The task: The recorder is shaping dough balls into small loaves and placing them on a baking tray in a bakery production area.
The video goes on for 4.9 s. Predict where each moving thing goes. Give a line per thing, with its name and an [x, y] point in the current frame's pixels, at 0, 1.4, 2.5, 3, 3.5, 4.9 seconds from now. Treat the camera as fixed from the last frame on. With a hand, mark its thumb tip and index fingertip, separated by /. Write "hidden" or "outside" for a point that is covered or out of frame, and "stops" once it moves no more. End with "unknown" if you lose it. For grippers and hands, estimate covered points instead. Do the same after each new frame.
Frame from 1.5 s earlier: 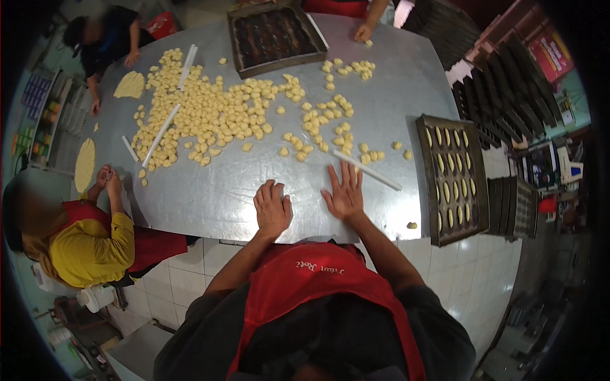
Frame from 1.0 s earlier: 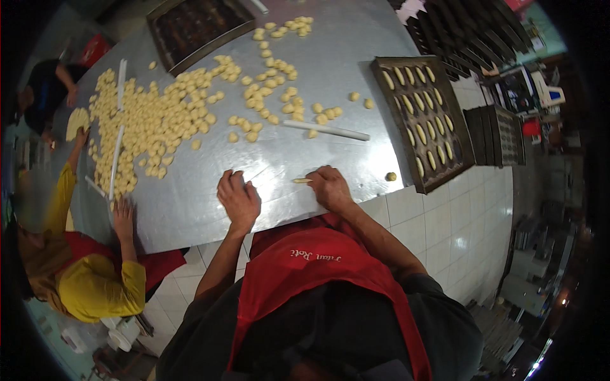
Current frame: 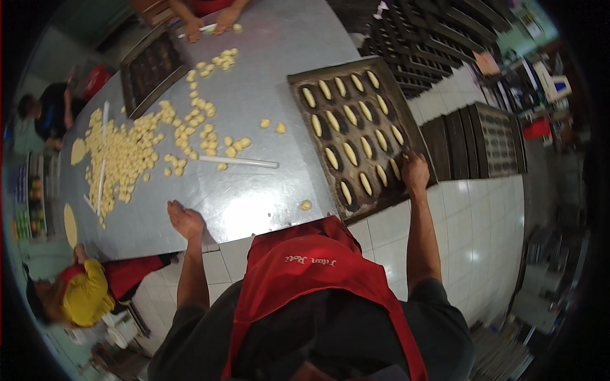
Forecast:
dark metal baking tray: [360, 136] [349, 134] [438, 121] [526, 27] outside hidden
dark metal baking tray: [498, 140] [498, 140] [498, 140] [498, 140] [498, 140] [546, 111]
piece of yellow dough: [406, 157] [399, 165] [489, 143] hidden hidden hidden
left hand: [184, 209]/[172, 200] [248, 215]/[253, 203] [288, 202]/[275, 182] [294, 173]/[292, 166] [316, 196]/[298, 189] [378, 234]/[366, 232]
right hand: [405, 159]/[408, 149] [349, 214]/[361, 203] [451, 215]/[453, 192] [523, 28]/[520, 17] outside [565, 105]/[571, 101]

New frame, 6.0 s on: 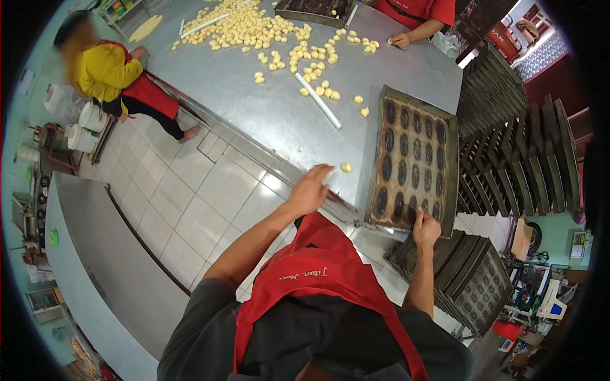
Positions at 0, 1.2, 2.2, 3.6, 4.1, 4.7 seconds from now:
white rolling pin: [317, 100] [340, 137] [319, 119] [348, 94] [349, 105] [318, 131]
piece of yellow dough: [345, 168] [314, 99] [301, 117] [341, 99] [390, 106] [390, 106]
piece of yellow dough: hidden hidden hidden [268, 95] [305, 130] [304, 124]
left hand: [323, 188]/[328, 170] [315, 115]/[315, 108] [292, 137]/[302, 119] [273, 100]/[273, 96] [302, 132]/[307, 123] [296, 126]/[305, 105]
right hand: [421, 206]/[421, 217] [333, 161]/[343, 158] [316, 137]/[321, 129] [344, 113]/[349, 111] [344, 101]/[355, 104] [328, 141]/[328, 127]

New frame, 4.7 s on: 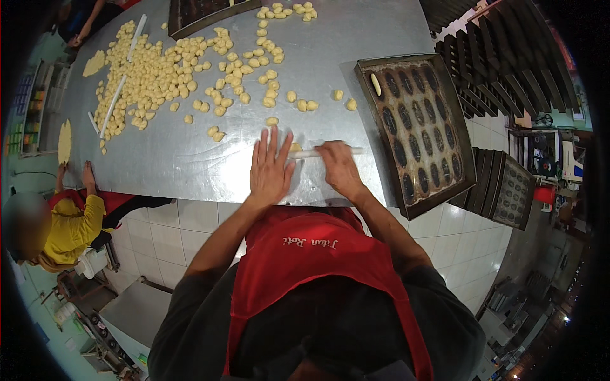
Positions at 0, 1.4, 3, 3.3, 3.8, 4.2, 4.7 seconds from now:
white rolling pin: [316, 152] [337, 107] [302, 139] [308, 153] [337, 83] stops
piece of yellow dough: [295, 149] hidden [396, 83] stops
piece of yellow dough: hidden hidden [294, 148] [296, 146] [299, 145] [302, 144] [306, 143]
left hand: [292, 161]/[287, 133] [253, 128]/[251, 116] [285, 128]/[278, 100] [292, 175]/[293, 150] [291, 177]/[290, 162] [266, 112]/[262, 102] [245, 143]/[239, 137]
right hand: [329, 152]/[322, 139] [274, 163]/[282, 133] [307, 144]/[305, 131] [311, 158]/[312, 147] [292, 148]/[288, 128] [268, 151]/[274, 122] [317, 146]/[317, 139]

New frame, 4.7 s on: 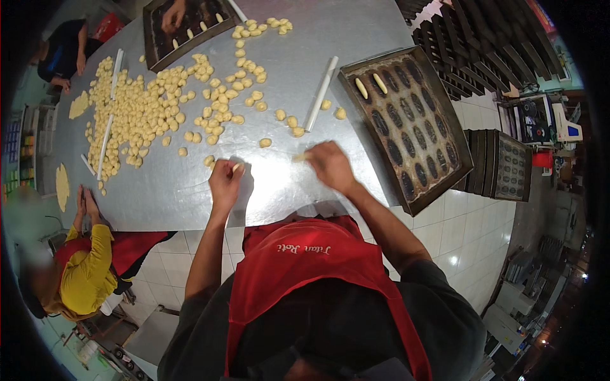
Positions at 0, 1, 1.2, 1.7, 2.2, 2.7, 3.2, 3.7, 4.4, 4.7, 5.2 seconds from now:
white rolling pin: [321, 93] [305, 116] [297, 159] [312, 141] [330, 117] [330, 117] [330, 117] [330, 117] [330, 127] [291, 160] [323, 119]
piece of yellow dough: [300, 157] [392, 77] stops
piece of yellow dough: [236, 169] [288, 167] [288, 166] [291, 169] hidden hidden hidden [398, 70] [404, 74] stops
piece of yellow dough: [265, 143] [265, 143] [265, 143] [265, 143] [265, 143] [264, 143] [248, 178] [263, 198] [291, 168] [287, 169] [290, 165]
left hand: [242, 167]/[235, 162] [288, 186]/[283, 165] [276, 158]/[261, 133] [288, 180]/[280, 159] [278, 196]/[278, 183] [260, 144]/[255, 134] [249, 178]/[245, 174] [258, 196]/[255, 192] [285, 185]/[287, 165] [272, 148]/[263, 123] [293, 176]/[286, 155]
right hand: [312, 159]/[311, 152] [313, 127]/[311, 116] [301, 163]/[293, 151] [306, 162]/[302, 147] [276, 166]/[273, 145] [269, 175]/[271, 153] [373, 97]/[376, 91] [385, 75]/[391, 71] [329, 140]/[334, 130] [296, 158]/[293, 145] [303, 166]/[296, 152]

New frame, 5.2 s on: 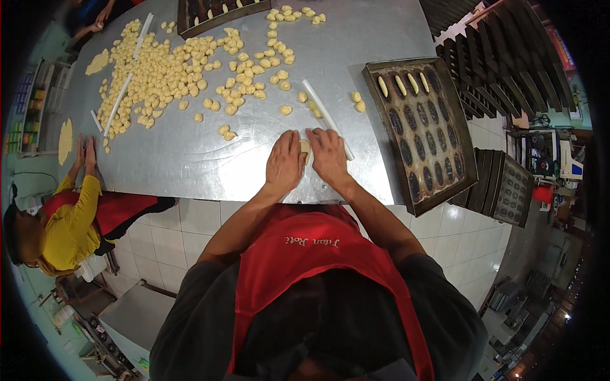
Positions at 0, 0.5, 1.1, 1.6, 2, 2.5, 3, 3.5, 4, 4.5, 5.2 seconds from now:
white rolling pin: [328, 119] [328, 119] [328, 119] [328, 119] [347, 102] [309, 144] [325, 126] [325, 126] [325, 126] [325, 126] [315, 148]
piece of yellow dough: [304, 147] [301, 154] [298, 162] [464, 71] [432, 79] stops
piece of yellow dough: hidden hidden [266, 65] [249, 155] [304, 151] [303, 148] [307, 148] [301, 154] [294, 161] [339, 142] [395, 120]
piece of yellow dough: [285, 110] [285, 110] [285, 110] [285, 110] [285, 110] [285, 110] [285, 110] [285, 110] [288, 111] [261, 142] [308, 149]
left hand: [304, 159]/[301, 137] [269, 158]/[269, 152] [267, 70]/[262, 64] [250, 155]/[247, 152] [296, 156]/[294, 142] [290, 130]/[284, 103] [305, 161]/[302, 136] [277, 175]/[277, 161] [287, 108]/[285, 97] [266, 139]/[263, 139] [295, 137]/[285, 111]
right hand: [316, 151]/[311, 137] [282, 161]/[287, 135] [304, 170]/[304, 158] [456, 74]/[464, 74] [347, 120]/[355, 104] [316, 149]/[313, 135] [317, 154]/[313, 138] [284, 160]/[290, 136] [291, 164]/[293, 150] [404, 122]/[416, 117] [317, 145]/[315, 132]

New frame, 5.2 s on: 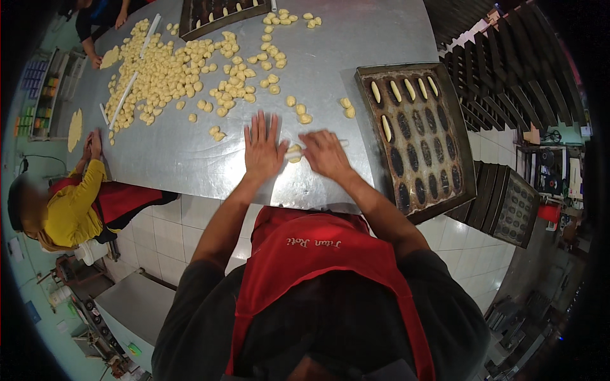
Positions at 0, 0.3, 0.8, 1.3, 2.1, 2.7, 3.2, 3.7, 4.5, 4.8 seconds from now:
white rolling pin: [300, 152] [302, 171] [331, 91] [331, 91] [331, 91] [338, 93] [342, 145] stops
piece of yellow dough: [295, 153] [294, 155] [296, 163] [346, 141] [428, 109] [401, 123] stops
piece of yellow dough: hidden hidden hidden [222, 132] [247, 161] [263, 163] [263, 160] [273, 164] [291, 157] [295, 159]
left hand: [283, 141]/[274, 115] [286, 170]/[285, 146] [294, 189]/[296, 169] [222, 130]/[217, 119] [253, 161]/[249, 154] [268, 162]/[266, 157] [269, 160]/[263, 151] [277, 167]/[272, 154] [293, 161]/[296, 149] [296, 162]/[295, 145]
right hand: [305, 150]/[303, 137] [307, 175]/[312, 162] [309, 170]/[301, 163] [265, 165]/[270, 133] [406, 119]/[413, 116] [325, 112]/[331, 104] [354, 164]/[357, 152] stops

